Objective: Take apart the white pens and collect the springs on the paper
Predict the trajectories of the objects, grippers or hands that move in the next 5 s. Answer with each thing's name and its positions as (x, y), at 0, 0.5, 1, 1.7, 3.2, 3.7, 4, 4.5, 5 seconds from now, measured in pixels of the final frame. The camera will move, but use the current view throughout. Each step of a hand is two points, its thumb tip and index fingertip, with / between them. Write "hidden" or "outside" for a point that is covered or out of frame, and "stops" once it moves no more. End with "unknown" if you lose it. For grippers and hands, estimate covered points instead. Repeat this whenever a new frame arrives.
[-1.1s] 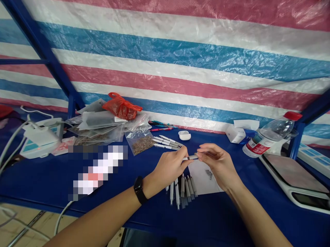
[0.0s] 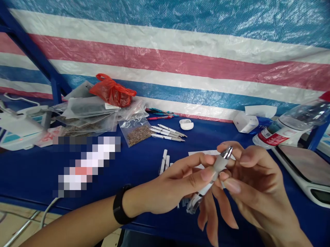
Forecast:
white pen (barrel): (208, 182) (200, 168) (198, 169) (208, 164) (196, 166) (195, 169) (192, 162) (188, 153) (185, 158)
gray pen grip with metal tip: (222, 161) (208, 156) (203, 156) (216, 155) (200, 149) (201, 152) (194, 145) (189, 140) (186, 140)
left hand: (213, 169)/(226, 173) (215, 171)/(222, 173) (191, 141)/(220, 186) (211, 160)/(206, 174) (214, 182)/(206, 176) (215, 179)/(206, 173) (207, 163)/(203, 164) (201, 148)/(200, 156) (203, 158)/(198, 154)
right hand: (227, 179)/(246, 165) (211, 172)/(228, 160) (207, 167)/(223, 151) (217, 162)/(224, 152) (220, 178)/(240, 175) (211, 179)/(236, 196) (212, 173)/(225, 202) (202, 174)/(207, 191) (211, 154)/(220, 153)

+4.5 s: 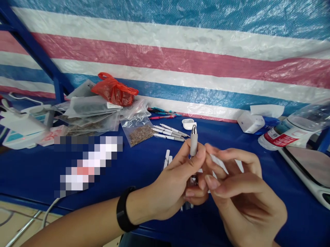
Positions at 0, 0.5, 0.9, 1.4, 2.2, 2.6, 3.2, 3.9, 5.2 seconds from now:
white pen (barrel): (193, 154) (189, 160) (205, 164) (207, 164) (192, 155) (193, 154) (179, 139) (180, 143) (155, 166)
gray pen grip with metal tip: (194, 141) (191, 141) (219, 153) (221, 153) (244, 135) (230, 139) (227, 159) (231, 143) (191, 158)
thin black ink refill: hidden hidden hidden hidden (212, 146) (209, 148) (192, 131) (195, 134) (179, 184)
left hand: (208, 150)/(205, 158) (209, 161)/(204, 156) (217, 164)/(210, 177) (216, 163)/(208, 173) (202, 153)/(203, 161) (202, 154)/(201, 162) (182, 139)/(184, 140) (186, 142)/(189, 143) (173, 149)/(166, 154)
right hand: (208, 178)/(216, 198) (219, 157)/(228, 156) (208, 154)/(211, 160) (210, 155)/(213, 135) (240, 134)/(246, 125) (223, 142)/(226, 137) (220, 163)/(226, 169) (218, 145)/(224, 145) (180, 163)/(186, 162)

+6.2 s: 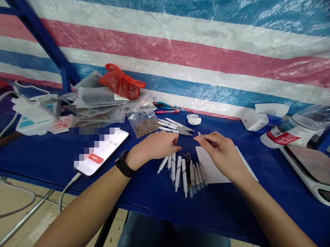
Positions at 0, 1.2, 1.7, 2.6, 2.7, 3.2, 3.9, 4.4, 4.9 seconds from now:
white pen (barrel): hidden hidden (175, 134) (200, 139) (200, 140) (204, 141) (200, 140) stops
gray pen grip with metal tip: hidden hidden (183, 138) (211, 135) (210, 137) (217, 136) (214, 136) stops
left hand: (180, 149)/(172, 148) (166, 132)/(171, 130) (165, 134)/(169, 133) (201, 143)/(189, 150) (201, 144)/(187, 152) (208, 142)/(192, 155) (201, 144)/(189, 153) (200, 144)/(191, 150) (199, 145)/(196, 148)
right hand: (196, 138)/(196, 146) (201, 142)/(201, 146) (206, 139)/(208, 139) (212, 126)/(212, 151) (215, 125)/(217, 151) (221, 129)/(219, 145) (212, 135)/(211, 125) (209, 138)/(210, 124) (209, 134)/(209, 126)

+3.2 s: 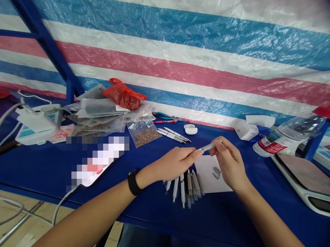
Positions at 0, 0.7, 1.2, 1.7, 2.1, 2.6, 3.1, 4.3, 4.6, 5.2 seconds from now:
white pen (barrel): (200, 151) (196, 150) (196, 150) (196, 150) (194, 150) (187, 147) stops
gray pen grip with metal tip: (211, 145) (208, 146) (208, 147) (209, 146) (208, 146) (222, 138) (218, 149) (220, 168) (222, 161) (217, 203)
small metal spring: hidden hidden hidden hidden hidden hidden (212, 141) (216, 177) (209, 185) (207, 195)
left hand: (203, 151)/(189, 164) (197, 153)/(186, 162) (196, 153)/(188, 160) (196, 154)/(193, 157) (195, 152)/(194, 154) (194, 148)/(194, 150) stops
right hand: (215, 140)/(213, 154) (206, 145)/(205, 136) (204, 148)/(205, 135) (204, 145)/(204, 136) (204, 143)/(204, 140) (224, 135)/(230, 130) (215, 139)/(215, 143) (210, 172)/(217, 178) (212, 159)/(213, 163) (207, 199)/(210, 194)

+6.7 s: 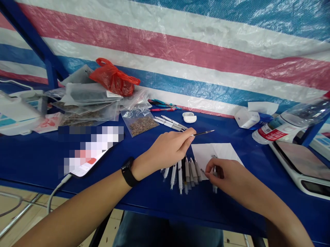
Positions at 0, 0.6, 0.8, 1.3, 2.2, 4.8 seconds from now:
white pen (barrel): (186, 137) (187, 138) (187, 138) (189, 138) (156, 156) (156, 156)
gray pen grip with metal tip: (214, 180) (228, 166) (229, 166) (218, 140) (190, 158) hidden
small metal spring: (204, 172) (218, 162) (217, 162) hidden hidden hidden
left hand: (192, 138)/(193, 139) (191, 138)/(192, 140) (192, 138)/(191, 141) (194, 139)/(194, 141) (165, 137)/(164, 141) unknown
right hand: (207, 172)/(206, 176) (218, 161)/(218, 165) (218, 160)/(218, 164) (212, 132)/(209, 136) (177, 155)/(186, 163) (207, 128)/(211, 135)

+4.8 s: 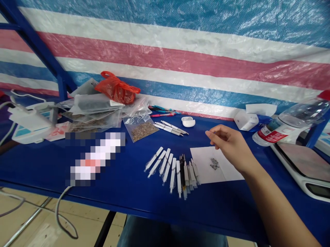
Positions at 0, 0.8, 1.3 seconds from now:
right hand: (203, 131)/(208, 138) (211, 127)/(214, 133) (213, 128)/(213, 133)

